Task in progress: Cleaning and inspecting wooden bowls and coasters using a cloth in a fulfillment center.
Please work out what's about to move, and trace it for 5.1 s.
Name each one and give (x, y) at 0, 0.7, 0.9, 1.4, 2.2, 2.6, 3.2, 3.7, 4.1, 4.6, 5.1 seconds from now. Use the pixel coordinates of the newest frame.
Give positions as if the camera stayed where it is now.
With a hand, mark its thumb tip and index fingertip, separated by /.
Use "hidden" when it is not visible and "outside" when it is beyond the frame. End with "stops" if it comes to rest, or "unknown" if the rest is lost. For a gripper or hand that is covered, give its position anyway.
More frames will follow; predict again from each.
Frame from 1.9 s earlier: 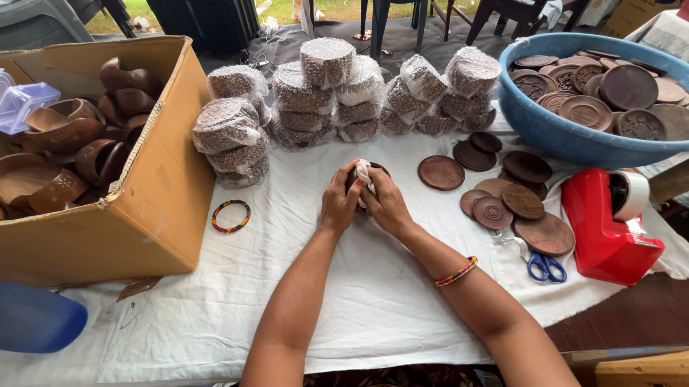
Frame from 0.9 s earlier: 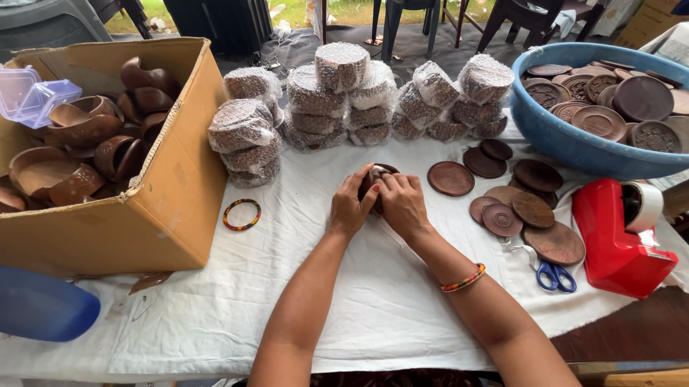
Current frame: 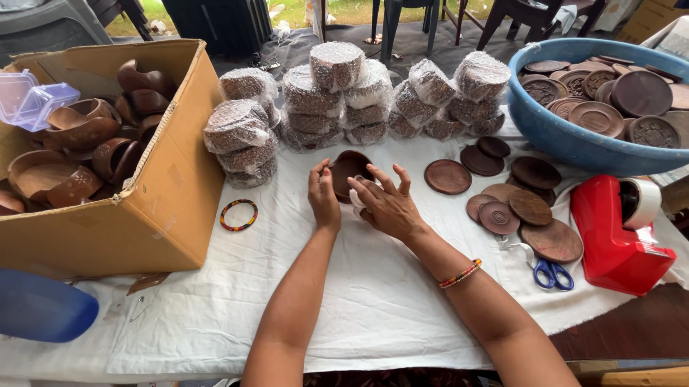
small round wooden bowl: (351, 176) (362, 183) (368, 186) (364, 178) (359, 187) (361, 178) (371, 182) (356, 177) (360, 180) (362, 178) (367, 180)
white wiping cloth: (356, 200) (396, 177) (398, 174) (363, 186) (360, 176) (357, 179) (418, 161) hidden hidden hidden hidden
left hand: (321, 173)/(325, 162) (349, 171)/(355, 169) (361, 179)/(351, 171) (335, 173)/(357, 171) (329, 172)/(361, 165) (326, 169)/(357, 162) (351, 172)/(351, 168) (330, 170)/(340, 166) (343, 172)/(338, 169) (358, 176)/(355, 171) (374, 184)/(364, 177)
right hand: (362, 210)/(351, 180) (392, 173)/(401, 158) (398, 170)/(398, 158) (356, 205)/(343, 174) (354, 191)/(353, 164) (352, 192)/(351, 162) (419, 173)/(404, 164) (382, 173)/(382, 164) (387, 173)/(388, 171) (381, 178)/(384, 171) (391, 173)/(397, 175)

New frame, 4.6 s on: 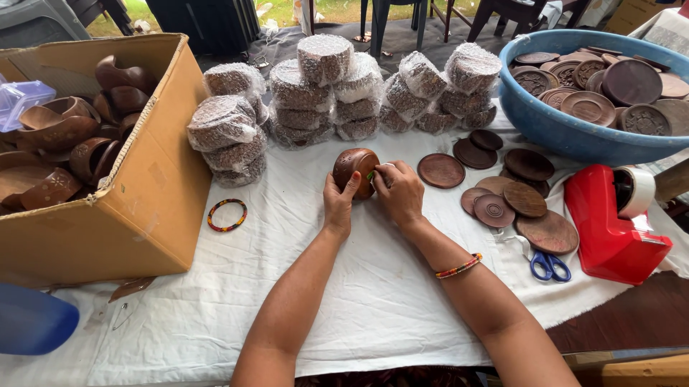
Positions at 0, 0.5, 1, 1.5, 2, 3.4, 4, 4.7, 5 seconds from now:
small round wooden bowl: (356, 174) (361, 176) (362, 177) (359, 177) (357, 178) (361, 191) (365, 188) (356, 181) (359, 188)
white wiping cloth: hidden hidden (401, 162) (413, 160) (405, 165) (398, 186) (377, 164) (364, 179) (389, 169)
left hand: (353, 172)/(349, 168) (369, 180)/(359, 174) (347, 172)/(350, 168) (340, 170)/(344, 165) (338, 171)/(342, 166) (329, 171)/(372, 168) (343, 169)/(358, 169) (310, 172)/(352, 165) (325, 169)/(361, 166)
right hand: (376, 174)/(379, 167) (386, 170)/(392, 171) (405, 151)/(412, 144) (410, 155)/(415, 150) (401, 165)/(410, 158) (346, 191)/(342, 172) (381, 166)/(384, 156) (329, 228)/(328, 180) (351, 192)/(358, 154)

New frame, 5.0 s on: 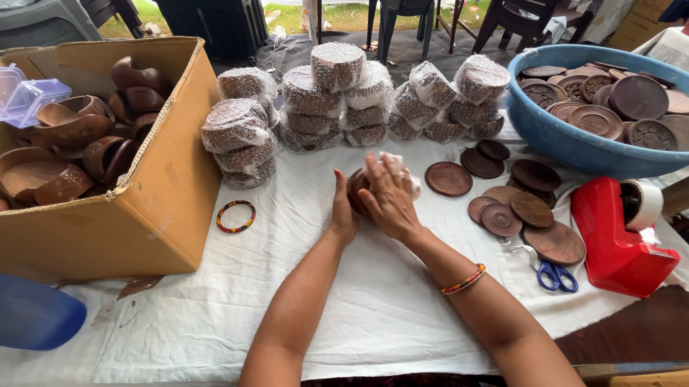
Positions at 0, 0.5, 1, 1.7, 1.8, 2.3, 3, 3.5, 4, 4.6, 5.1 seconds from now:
white wiping cloth: (398, 173) (365, 185) (375, 175) (384, 179) (372, 171) (389, 170) (379, 172) (368, 172) (391, 187) (373, 183) (379, 182)
left hand: (335, 172)/(370, 170) (334, 173)/(370, 173) (350, 173)/(377, 174) (346, 174)/(369, 172) (344, 174)/(366, 170) (359, 177)/(375, 175) (348, 176)/(369, 172) (337, 170)/(366, 165) (335, 174)/(352, 172) (347, 172)/(339, 167) (355, 177)/(348, 171)
right hand: (361, 195)/(368, 158) (354, 200)/(346, 188) (380, 180)/(382, 163) (390, 173)/(387, 159) (371, 185)/(378, 160) (392, 170)/(389, 166) (353, 200)/(348, 175) (343, 227)/(346, 175) (370, 179)/(375, 166) (361, 221)/(354, 196) (355, 229)/(360, 180)

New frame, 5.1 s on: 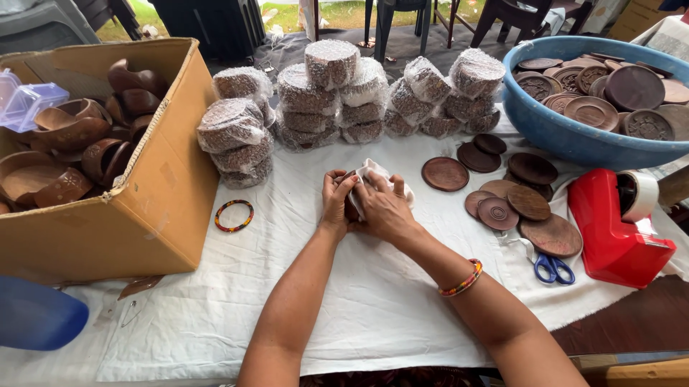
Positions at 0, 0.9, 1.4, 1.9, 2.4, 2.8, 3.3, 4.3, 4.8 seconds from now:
small round wooden bowl: (358, 198) (352, 195) (364, 190) (370, 191) (368, 197) (371, 195) (370, 187) (369, 192) (365, 196)
white wiping cloth: (376, 181) (350, 202) (366, 203) (371, 218) (367, 184) (362, 203) (364, 183) (359, 191) (364, 191)
left hand: (352, 177)/(344, 170) (351, 180)/(349, 168) (354, 181)/(355, 165) (352, 174)/(354, 167) (355, 178)/(362, 168) (352, 175)/(362, 169) (352, 175)/(352, 162) (350, 174)/(357, 167) (346, 174)/(356, 169)
right hand: (353, 229)/(357, 179) (363, 186)/(369, 171) (370, 197)/(368, 179) (368, 206)/(363, 200) (369, 198)/(369, 183) (370, 212)/(366, 211) (366, 202)/(364, 202) (364, 204)/(358, 189) (364, 209)/(356, 203)

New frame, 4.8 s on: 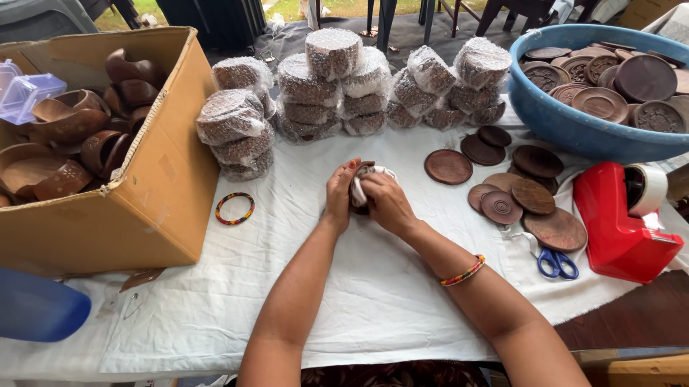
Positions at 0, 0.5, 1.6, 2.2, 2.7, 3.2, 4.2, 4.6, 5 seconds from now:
white wiping cloth: (367, 182) (367, 171) (358, 173) (369, 199) (356, 180) (360, 175) (358, 186) (355, 179) (354, 182)
right hand: (367, 200)/(359, 194) (369, 192)/(361, 177) (362, 200)/(356, 179) (363, 189)/(370, 188) (365, 204)/(354, 197) (363, 193)/(365, 187) (368, 201)/(360, 201) (357, 189)/(351, 167) (361, 193)/(359, 172)

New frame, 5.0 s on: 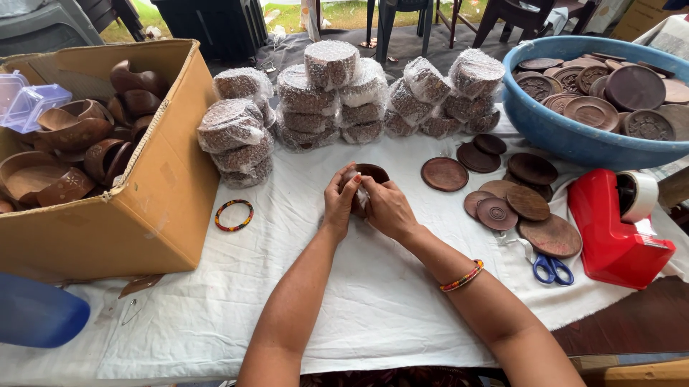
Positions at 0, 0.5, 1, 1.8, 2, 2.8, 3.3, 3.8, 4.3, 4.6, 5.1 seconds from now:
white wiping cloth: (357, 188) (351, 186) (374, 173) (354, 181) (352, 181) (364, 190) (368, 180) (374, 191) (364, 186) (373, 180) (363, 190)
left hand: (357, 176)/(355, 164) (339, 172)/(352, 164) (349, 171)/(354, 167) (350, 176)/(353, 169) (351, 175)/(351, 167) (350, 171)/(359, 169) (349, 170)/(358, 167) (356, 173)/(360, 166) (349, 170)/(356, 167) stops
right hand: (364, 199)/(362, 179) (345, 207)/(350, 189) (378, 175)/(377, 178) (350, 203)/(363, 187) (351, 199)/(362, 187) (347, 212)/(357, 198) (350, 202)/(363, 186) (359, 190)/(367, 201) (353, 206)/(357, 193) (362, 192)/(367, 188) (357, 202)/(359, 195)

